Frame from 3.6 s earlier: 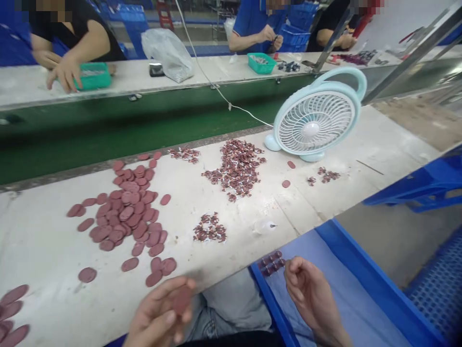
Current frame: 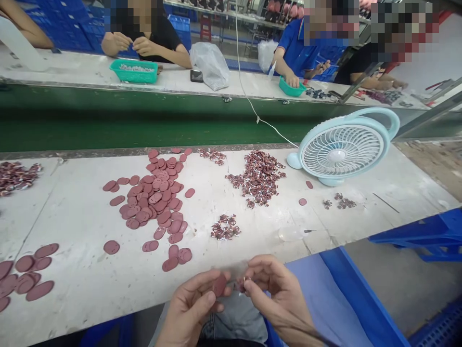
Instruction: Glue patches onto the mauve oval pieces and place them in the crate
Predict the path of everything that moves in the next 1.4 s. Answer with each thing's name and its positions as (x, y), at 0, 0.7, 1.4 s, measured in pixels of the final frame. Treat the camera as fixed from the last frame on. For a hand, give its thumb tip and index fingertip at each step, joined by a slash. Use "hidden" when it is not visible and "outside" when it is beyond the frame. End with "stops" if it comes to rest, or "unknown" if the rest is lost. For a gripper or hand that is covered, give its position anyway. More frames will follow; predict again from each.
mauve oval piece: (219, 285) (221, 288) (230, 292)
small maroon and white patch: (243, 283) (237, 282) (234, 287)
left hand: (219, 287)/(218, 272) (221, 291)/(219, 275) (229, 296)/(226, 306)
right hand: (242, 280)/(245, 267) (237, 290)/(234, 280) (229, 298)/(229, 295)

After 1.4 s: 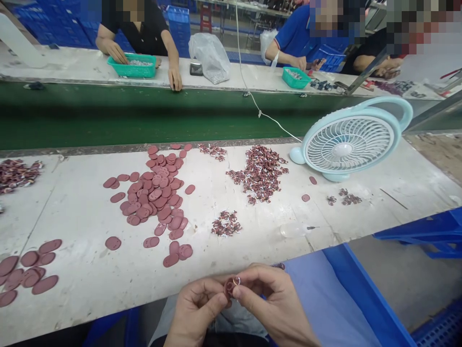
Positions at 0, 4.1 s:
mauve oval piece: (170, 260) (238, 287)
left hand: (230, 293)/(227, 302) (239, 287)/(237, 275)

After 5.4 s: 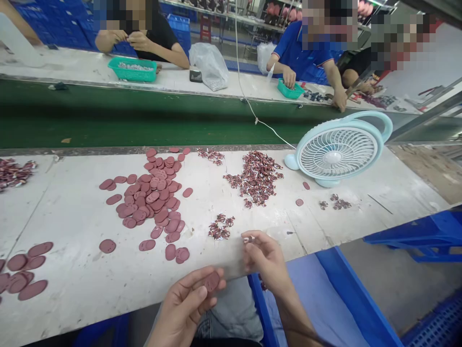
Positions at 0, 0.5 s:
small maroon and white patch: (247, 240) (245, 280)
right hand: (244, 240)/(239, 240) (243, 283)/(239, 278)

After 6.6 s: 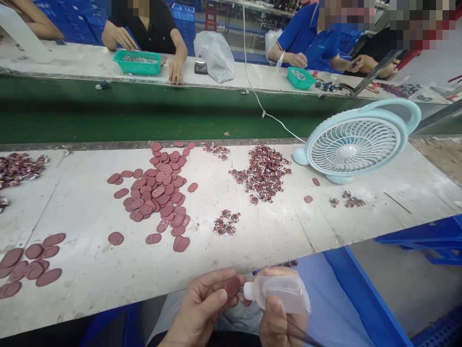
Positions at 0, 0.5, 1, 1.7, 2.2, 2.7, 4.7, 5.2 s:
translucent glue bottle: hidden hidden (298, 253) (293, 232) stops
mauve oval piece: (232, 286) (232, 286) (227, 284) (205, 275) (209, 278) (223, 289) (291, 276) (291, 274)
small maroon and white patch: hidden hidden hidden hidden (253, 236) (234, 281) (291, 276) (291, 274)
left hand: (231, 287)/(234, 274) (232, 284)/(234, 273) (227, 282)/(230, 270) (203, 275)/(207, 262) (206, 277)/(211, 264) (223, 290)/(223, 275) unknown

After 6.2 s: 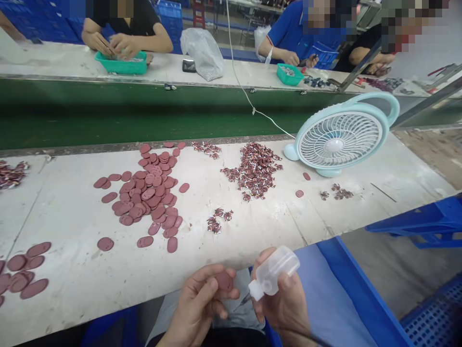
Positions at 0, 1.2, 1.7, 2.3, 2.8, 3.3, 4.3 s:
translucent glue bottle: (276, 271) (272, 289) (279, 269) (285, 251) (279, 228) stops
mauve oval piece: (224, 281) (221, 289) (220, 290) (220, 287) (193, 280) (191, 282) (217, 288)
small maroon and white patch: hidden hidden hidden hidden hidden (240, 232) (228, 283)
left hand: (220, 275)/(223, 269) (224, 296)/(227, 274) (221, 295)/(226, 273) (221, 289)/(224, 270) (195, 281)/(197, 265) (195, 282)/(198, 265) (220, 293)/(218, 293)
right hand: (282, 272)/(260, 262) (253, 295)/(253, 269) unknown

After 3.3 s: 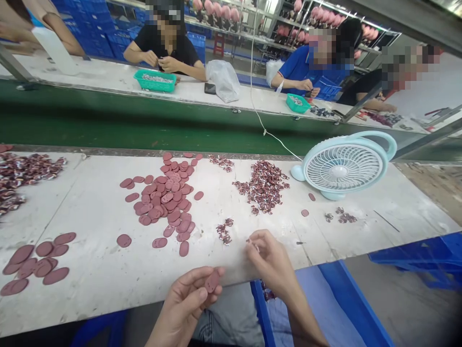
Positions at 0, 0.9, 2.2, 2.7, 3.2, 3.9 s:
mauve oval piece: (212, 281) (233, 293) (303, 289) (294, 287) (313, 287) hidden
mauve oval piece: (184, 249) (184, 249) (184, 249) (191, 249) (197, 249) (212, 276)
small maroon and white patch: (250, 243) (241, 290) (303, 289) (294, 287) (313, 287) hidden
left hand: (211, 285)/(212, 270) (232, 299)/(230, 299) unknown
right hand: (247, 248)/(244, 239) (237, 300)/(234, 293) (306, 285)/(305, 288) (296, 284)/(296, 285) (316, 281)/(313, 280) (295, 240)/(285, 236)

